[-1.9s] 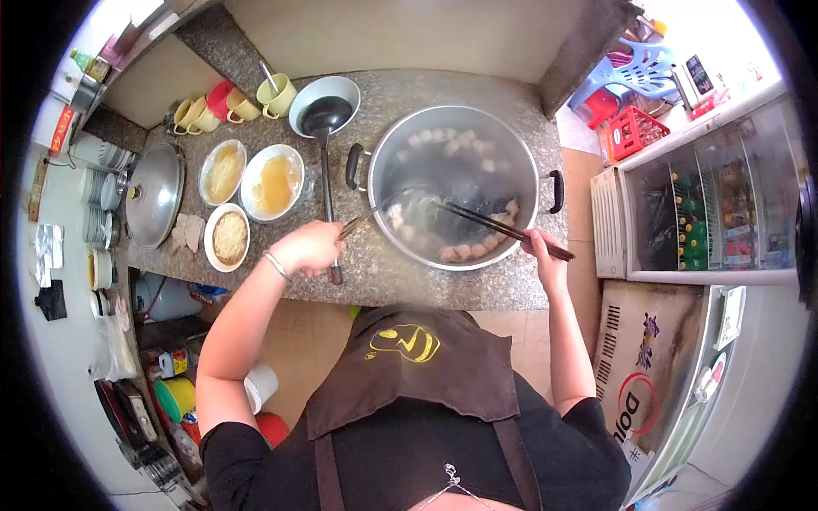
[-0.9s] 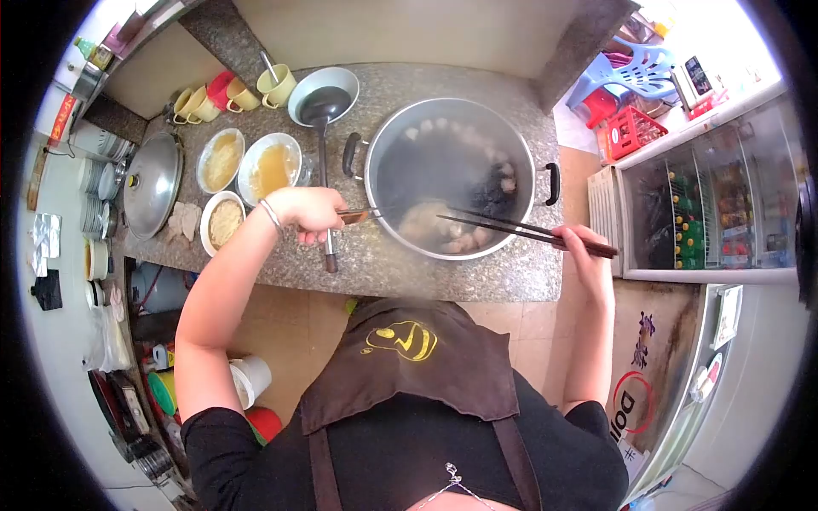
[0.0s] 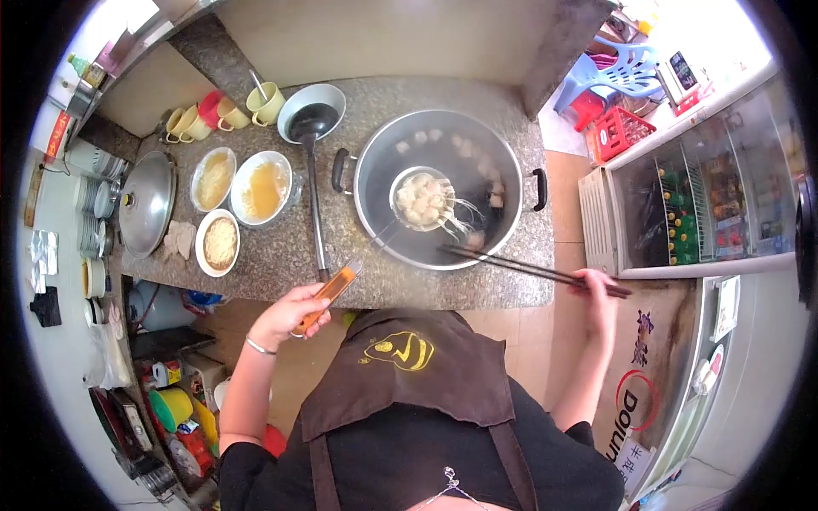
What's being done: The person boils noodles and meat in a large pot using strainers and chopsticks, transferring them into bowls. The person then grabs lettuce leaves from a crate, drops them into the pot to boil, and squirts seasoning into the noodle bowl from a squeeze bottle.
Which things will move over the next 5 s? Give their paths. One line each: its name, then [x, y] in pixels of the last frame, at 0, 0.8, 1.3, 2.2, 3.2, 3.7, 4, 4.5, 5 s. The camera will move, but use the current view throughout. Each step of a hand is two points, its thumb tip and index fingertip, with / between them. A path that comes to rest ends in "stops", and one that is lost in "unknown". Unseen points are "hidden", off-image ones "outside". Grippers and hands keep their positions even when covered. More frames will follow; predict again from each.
wire mesh strainer with wooden handle: [383, 236] [381, 247] [372, 255] [340, 260] [124, 285] [136, 264] [137, 250] [132, 254] [199, 202]
pair of long dark chopsticks: [537, 271] [503, 208] [513, 203] [506, 177] [275, 198] [272, 198] [269, 200] [397, 231] [355, 239]
portion of noodles with meat pieces: [423, 201] [418, 188] [421, 188] [423, 171] [208, 184] [225, 182] [227, 182] [222, 176] [222, 176]
left hand: [328, 301]/[336, 295] [352, 318]/[358, 315] [349, 322]/[353, 321] [318, 341]/[328, 329] [137, 343]/[133, 323] [142, 310]/[138, 292] [144, 304]/[137, 284] [144, 312]/[134, 293] [200, 310]/[207, 291]
right hand: [591, 272]/[578, 277] [559, 263]/[547, 255] [571, 272]/[560, 262] [559, 261]/[546, 250] [207, 268]/[214, 258] [204, 255]/[206, 249] [205, 250]/[208, 245] [389, 329]/[377, 316] [267, 280]/[266, 273]

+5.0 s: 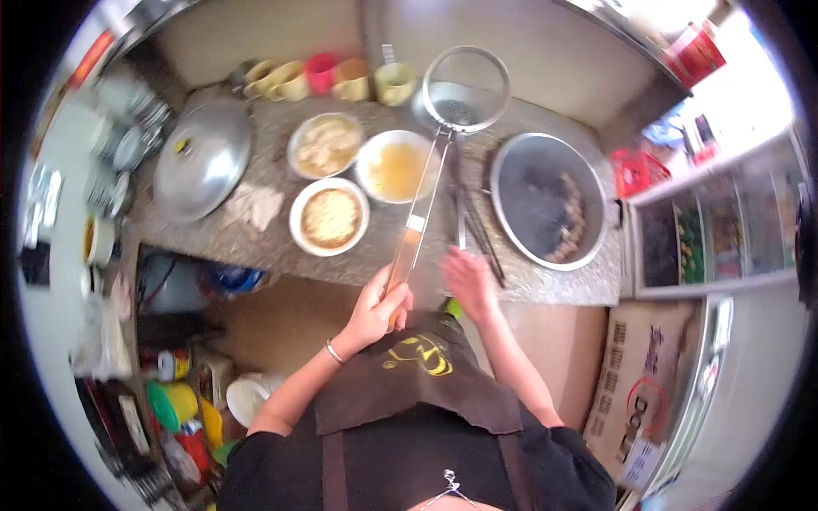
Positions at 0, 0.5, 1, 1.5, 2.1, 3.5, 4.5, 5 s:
wire mesh strainer with wooden handle: [437, 153] [589, 214] [621, 227] [620, 241] [587, 234] [613, 230] [503, 220] [568, 189]
scoop of boiled meat pieces: [571, 221] [571, 221] [571, 221] [557, 242] [528, 214] [574, 188] [421, 179] [413, 179]
left hand: [405, 288]/[408, 265] [428, 287]/[431, 285] [492, 292]/[488, 287] [508, 308]/[502, 301] [511, 321]/[503, 315] [508, 327]/[500, 322] [484, 363]/[475, 359] [481, 351]/[473, 346]
right hand: [476, 257]/[455, 252] [583, 282]/[589, 270] [646, 271]/[645, 260] [650, 271]/[648, 273] [608, 258]/[602, 263] [631, 270]/[618, 268] [538, 273]/[532, 258] [581, 261]/[584, 239]

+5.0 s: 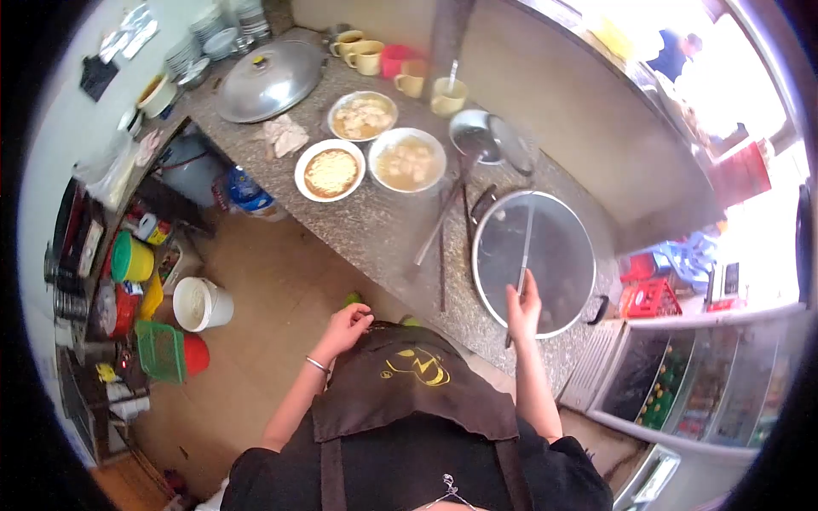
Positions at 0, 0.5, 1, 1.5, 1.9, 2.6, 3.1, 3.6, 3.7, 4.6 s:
wire mesh strainer with wooden handle: [529, 211] [570, 300] [541, 308] [543, 265] [534, 258] [549, 280] [507, 262] [398, 194] [406, 191] [410, 186]
small scoop of boiled meat pieces: hidden [557, 292] [547, 268] [535, 242] [525, 221] [538, 236] [508, 216] [387, 151] stops
left hand: [369, 318]/[367, 311] [405, 299]/[404, 293] [399, 305]/[397, 299] [399, 307]/[395, 299] [396, 314]/[393, 307] [393, 309]/[391, 303] [313, 295]/[313, 289] [264, 292]/[266, 287] [261, 298]/[263, 294] [290, 284]/[291, 279]
right hand: [512, 288]/[526, 270] [571, 335]/[580, 322] [538, 310]/[533, 315] [550, 260]/[548, 263] [526, 287]/[523, 289] [553, 326]/[546, 321] [491, 328]/[489, 322] [377, 258]/[402, 239] [382, 253]/[407, 236] [407, 260]/[428, 233]

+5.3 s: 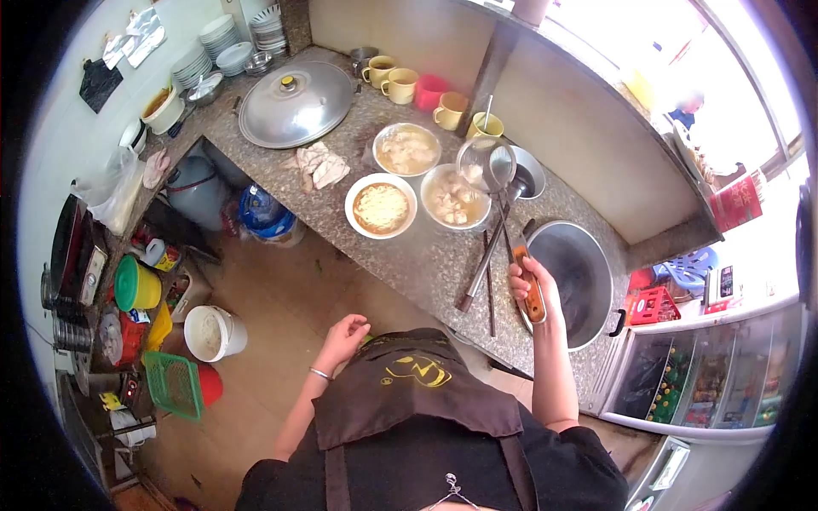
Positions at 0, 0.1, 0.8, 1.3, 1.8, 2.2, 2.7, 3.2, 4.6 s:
wire mesh strainer with wooden handle: [504, 215] [495, 189] [508, 174] [588, 316] [575, 300] [579, 322] [598, 316] [605, 300] [537, 243]
left hand: [366, 326]/[363, 322] [365, 326]/[362, 320] [360, 328]/[359, 323] [407, 316]/[403, 311] [435, 332]/[430, 326] [449, 332]/[443, 325] [450, 328]/[445, 323] [446, 336]/[441, 329] [437, 350]/[431, 345]
right hand: [526, 259]/[520, 257] [509, 241]/[502, 233] [503, 240]/[508, 218] [567, 349]/[582, 337] [569, 310]/[568, 311] [588, 346]/[586, 333] [622, 346]/[617, 349] [605, 327]/[610, 313] [549, 312]/[556, 284]

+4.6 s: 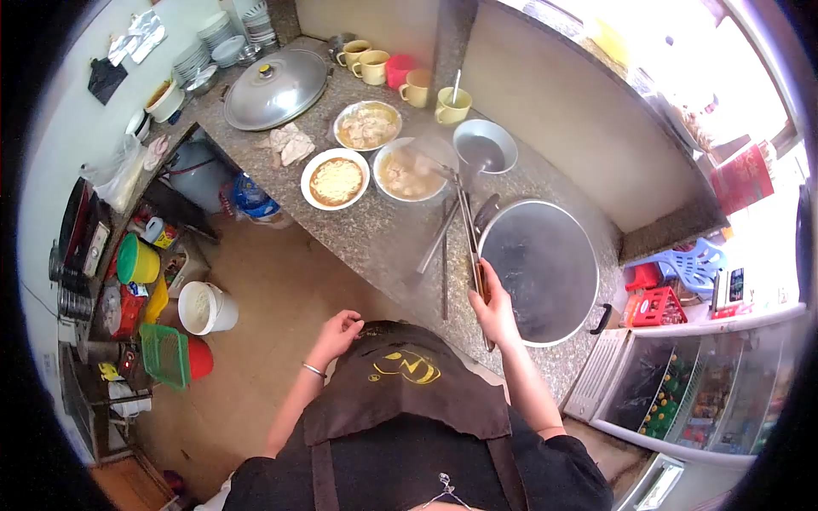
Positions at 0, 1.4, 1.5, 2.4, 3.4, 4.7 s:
wire mesh strainer with wooden handle: [463, 211] [546, 318] [538, 321] [553, 283] [502, 205] hidden
left hand: [360, 323]/[358, 318] [346, 331]/[343, 327] [347, 330]/[344, 326] [363, 316]/[361, 311] [330, 364]/[326, 361] [305, 351]/[303, 352]
right hand: [475, 293]/[487, 260] [550, 336]/[551, 332] [539, 333]/[535, 334] [556, 331]/[557, 320] [494, 249]/[508, 230] [370, 187]/[376, 172]

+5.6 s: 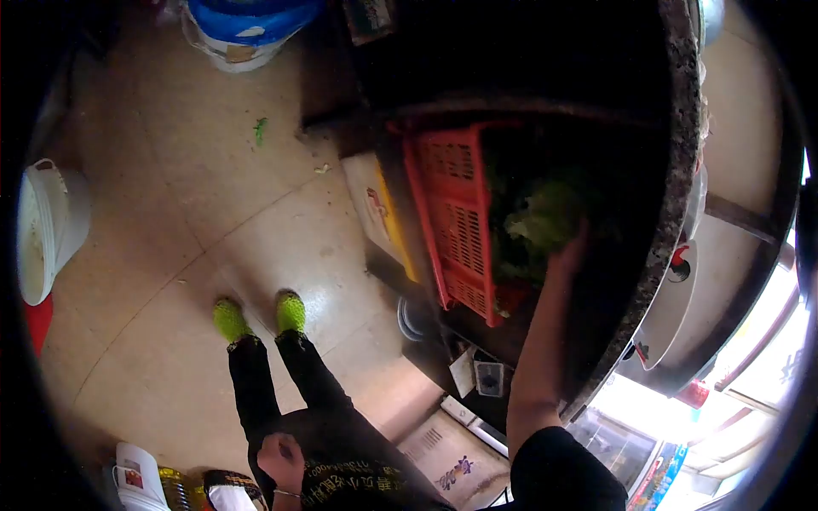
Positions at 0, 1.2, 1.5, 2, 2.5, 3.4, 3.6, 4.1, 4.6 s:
bunch of green lettuce leaves: [550, 215] [456, 382] [502, 478] [627, 385] [644, 399] hidden hidden hidden hidden
left hand: [290, 440]/[286, 440] [305, 461]/[298, 460] [292, 488]/[285, 482] [304, 498]/[302, 496] [314, 504]/[307, 499] [305, 481]/[300, 478] [306, 482]/[302, 478] [299, 475]/[296, 472] [295, 470]/[292, 467]
right hand: [581, 216]/[582, 206] [464, 372]/[443, 358] [510, 447]/[479, 433] [643, 411]/[630, 406] [539, 491]/[520, 486] [499, 267]/[516, 257] [522, 270]/[536, 261] [548, 263]/[544, 256] [497, 267]/[497, 261]

